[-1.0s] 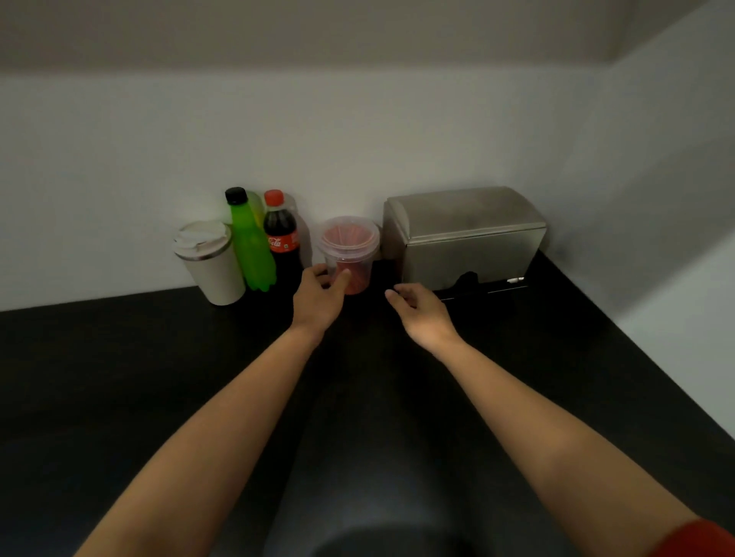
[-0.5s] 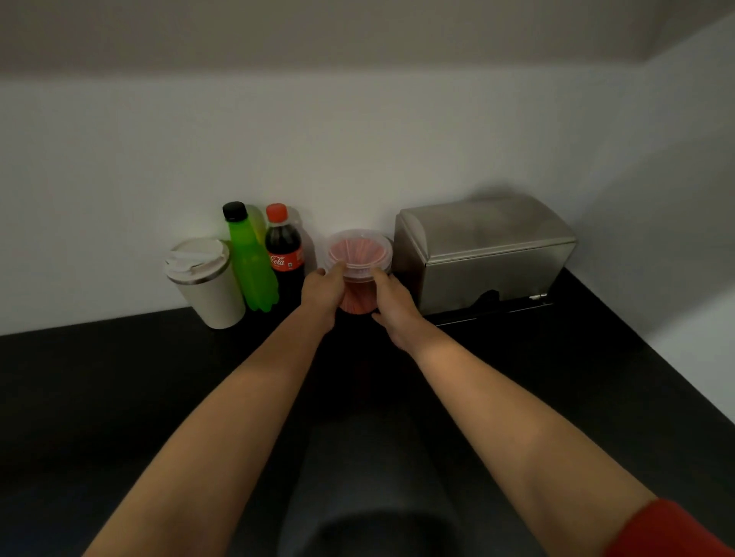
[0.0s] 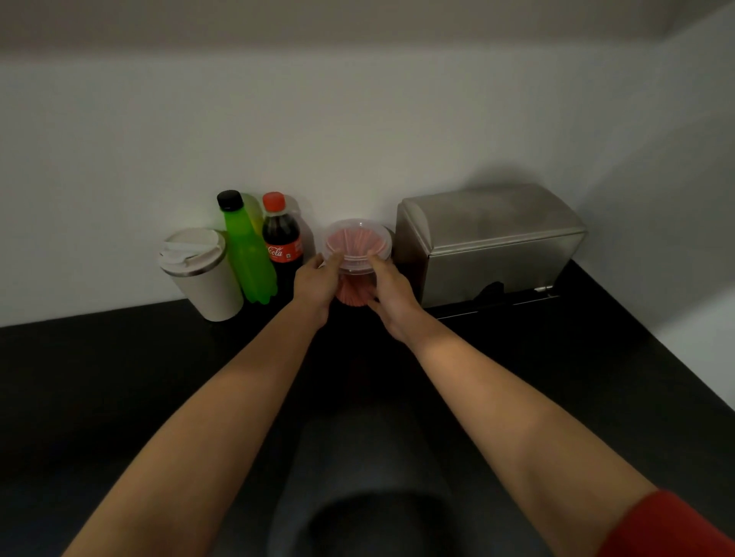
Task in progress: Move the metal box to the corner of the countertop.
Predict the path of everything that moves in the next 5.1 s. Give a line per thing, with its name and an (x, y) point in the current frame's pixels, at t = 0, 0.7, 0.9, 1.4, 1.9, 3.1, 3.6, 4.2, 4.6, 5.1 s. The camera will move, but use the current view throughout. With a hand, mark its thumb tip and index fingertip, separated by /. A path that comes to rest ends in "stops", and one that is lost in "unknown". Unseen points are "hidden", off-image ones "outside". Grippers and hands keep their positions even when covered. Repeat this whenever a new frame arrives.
left hand: (341, 253)/(329, 256) (359, 263)/(341, 278) (374, 277)/(364, 292) (431, 279)/(412, 295) (443, 260)/(425, 281) (444, 237)/(433, 265) (442, 240)/(442, 261) (444, 240)/(439, 262) (443, 240)/(438, 260) (450, 236)/(417, 267)
right hand: (366, 256)/(368, 254) (370, 269)/(369, 274) (392, 287)/(387, 297) (515, 283)/(523, 307) (583, 241)/(565, 263) (563, 231)/(545, 255) (562, 229)/(551, 256) (562, 231)/(551, 259) (564, 233)/(553, 262) (566, 232)/(559, 258)

